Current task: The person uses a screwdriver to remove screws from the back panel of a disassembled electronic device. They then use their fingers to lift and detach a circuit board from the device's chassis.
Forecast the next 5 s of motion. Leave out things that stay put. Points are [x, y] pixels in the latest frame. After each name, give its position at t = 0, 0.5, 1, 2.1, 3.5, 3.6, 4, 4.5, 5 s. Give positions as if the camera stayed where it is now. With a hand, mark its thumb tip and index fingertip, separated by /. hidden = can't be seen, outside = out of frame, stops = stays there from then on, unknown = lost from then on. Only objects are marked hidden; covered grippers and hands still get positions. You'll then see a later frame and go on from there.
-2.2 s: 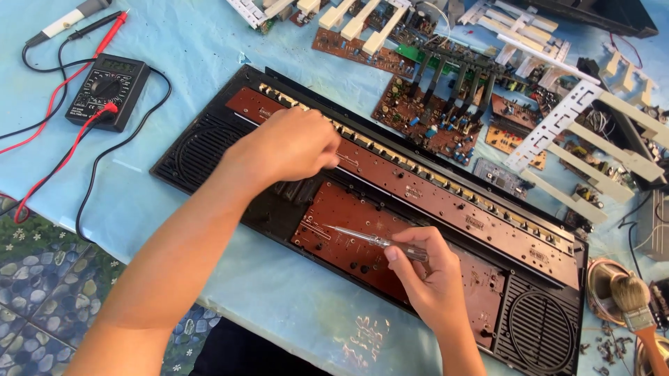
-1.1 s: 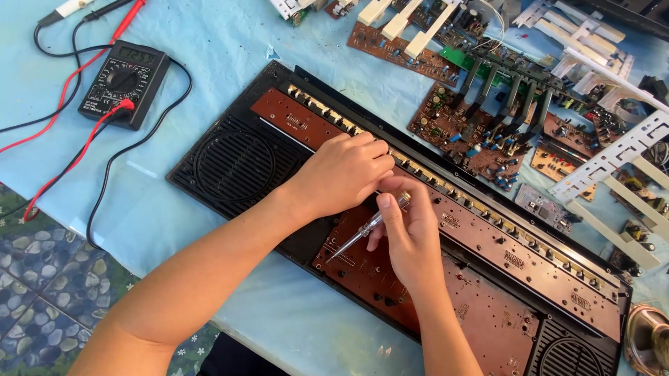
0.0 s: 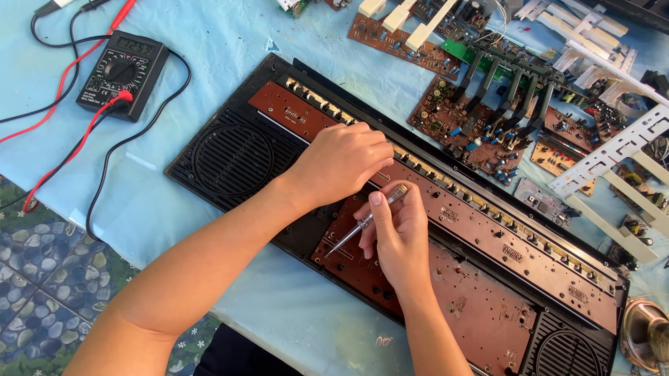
clear-handled tester screwdriver: [366, 221] [366, 220] [362, 219] [365, 221] [368, 226] [378, 223] [358, 258] [332, 263] [328, 261]
right hand: [377, 195]/[377, 194] [381, 195]/[380, 193] [360, 202]/[393, 182] [370, 200]/[377, 194] [372, 198]/[373, 191] [395, 197]/[393, 188] [351, 262]/[353, 260] [342, 266]/[348, 267] [340, 260]/[340, 264]

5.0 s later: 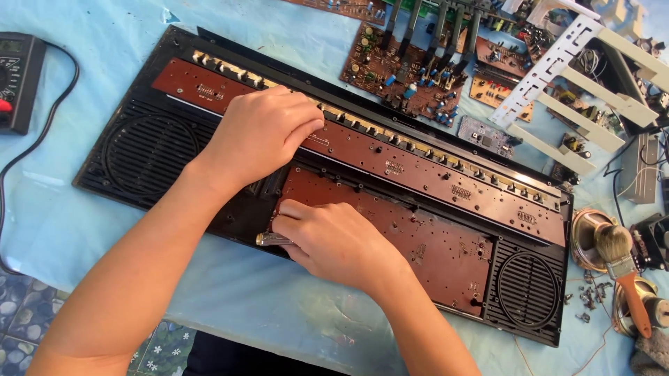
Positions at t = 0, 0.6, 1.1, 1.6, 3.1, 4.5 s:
clear-handled tester screwdriver: [280, 240] [278, 237] [277, 235] [282, 248] [294, 245] [291, 262]
right hand: [292, 236]/[294, 241] [287, 235]/[293, 239] [288, 233]/[293, 235] [291, 244]/[295, 238] [302, 246]/[289, 241] [315, 247]/[290, 243]

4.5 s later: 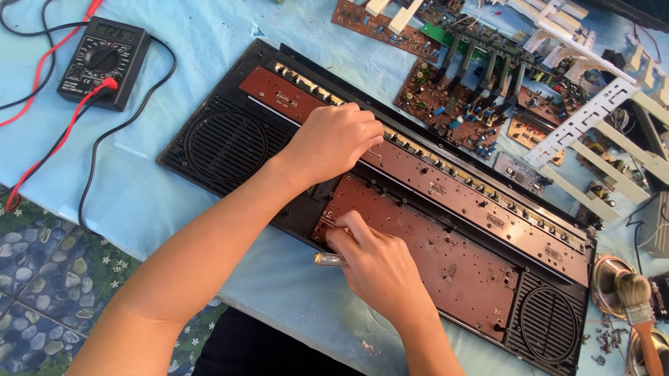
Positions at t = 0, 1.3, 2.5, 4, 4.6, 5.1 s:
clear-handled tester screwdriver: [338, 261] [327, 259] [360, 258] [340, 246] [331, 250] [328, 253]
left hand: [379, 140]/[370, 142] [375, 139]/[372, 136] [378, 138]/[374, 137] [377, 138]/[367, 141] [416, 146]/[409, 149] unknown
right hand: [361, 250]/[340, 243] [346, 243]/[339, 242] [378, 241]/[367, 232] [346, 243]/[338, 239] [343, 244]/[339, 245] [338, 243]/[340, 249]

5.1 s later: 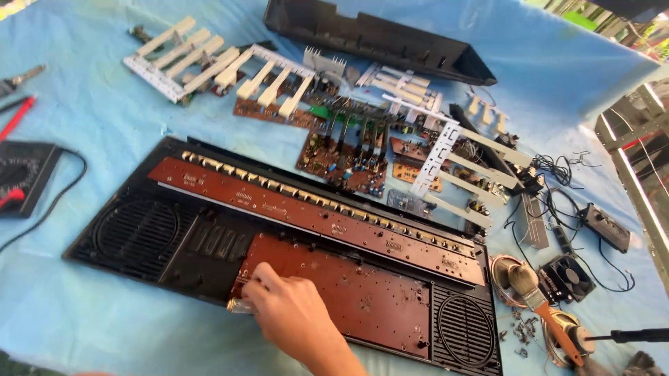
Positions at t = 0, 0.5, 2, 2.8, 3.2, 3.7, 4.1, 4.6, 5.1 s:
clear-handled tester screwdriver: [247, 307] [248, 305] [269, 300] [264, 310] [262, 311] [261, 312] [260, 309] [266, 303] [265, 305]
right hand: [256, 295]/[258, 300] [261, 303]/[256, 299] [270, 299]/[262, 295] [269, 300]/[259, 301] [265, 297]/[260, 301] [270, 296]/[261, 301] [268, 295]/[262, 299] [277, 301]/[260, 295] [273, 297]/[261, 296]

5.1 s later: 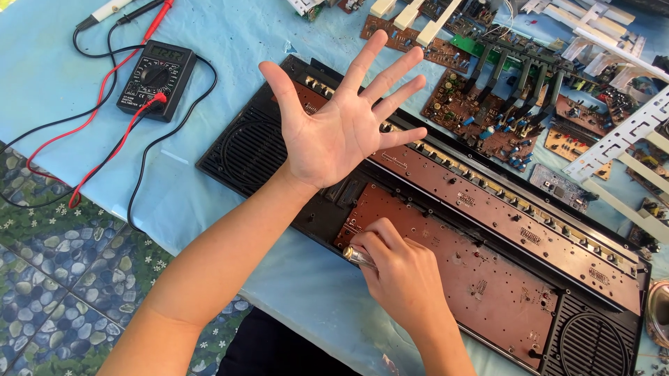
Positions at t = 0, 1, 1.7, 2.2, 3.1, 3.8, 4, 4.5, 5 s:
clear-handled tester screwdriver: [364, 259] [361, 264] [359, 264] [359, 261] [382, 244] [380, 247] [379, 248] [375, 248] [346, 251]
left hand: [264, 71]/[385, 33] [409, 180]/[391, 146] [408, 180]/[393, 146] [408, 179]/[391, 147] [410, 180]/[389, 150] [412, 181]/[390, 150] [412, 181]/[393, 148] [411, 180]/[392, 150] [402, 178]/[395, 145]
right hand: [373, 254]/[362, 250] [369, 257]/[362, 254] [377, 260]/[362, 252] [378, 259]/[366, 252] [358, 243]/[359, 249] [362, 241]/[371, 259] [361, 241]/[372, 260] [357, 246]/[374, 257] [356, 249]/[354, 246]

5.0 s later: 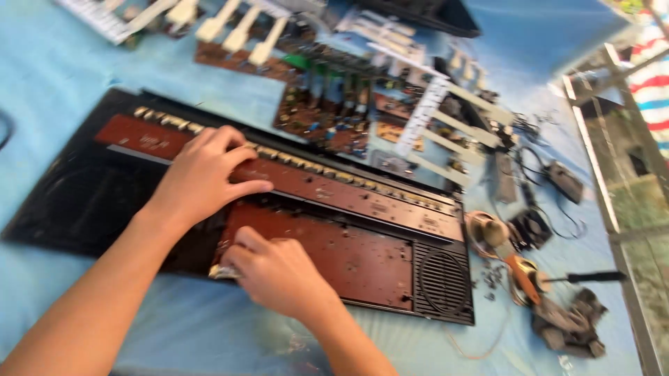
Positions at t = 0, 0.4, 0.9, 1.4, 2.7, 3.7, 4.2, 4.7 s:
clear-handled tester screwdriver: [229, 273] [234, 269] [278, 243] [444, 243] [259, 249] [238, 241] [290, 250] [274, 285]
right hand: [239, 267]/[235, 265] [241, 265]/[236, 259] [281, 237]/[279, 231] [423, 251]/[416, 247] [248, 248]/[250, 251] [229, 252]/[235, 243] [290, 248]/[278, 248] [273, 287]/[265, 281]

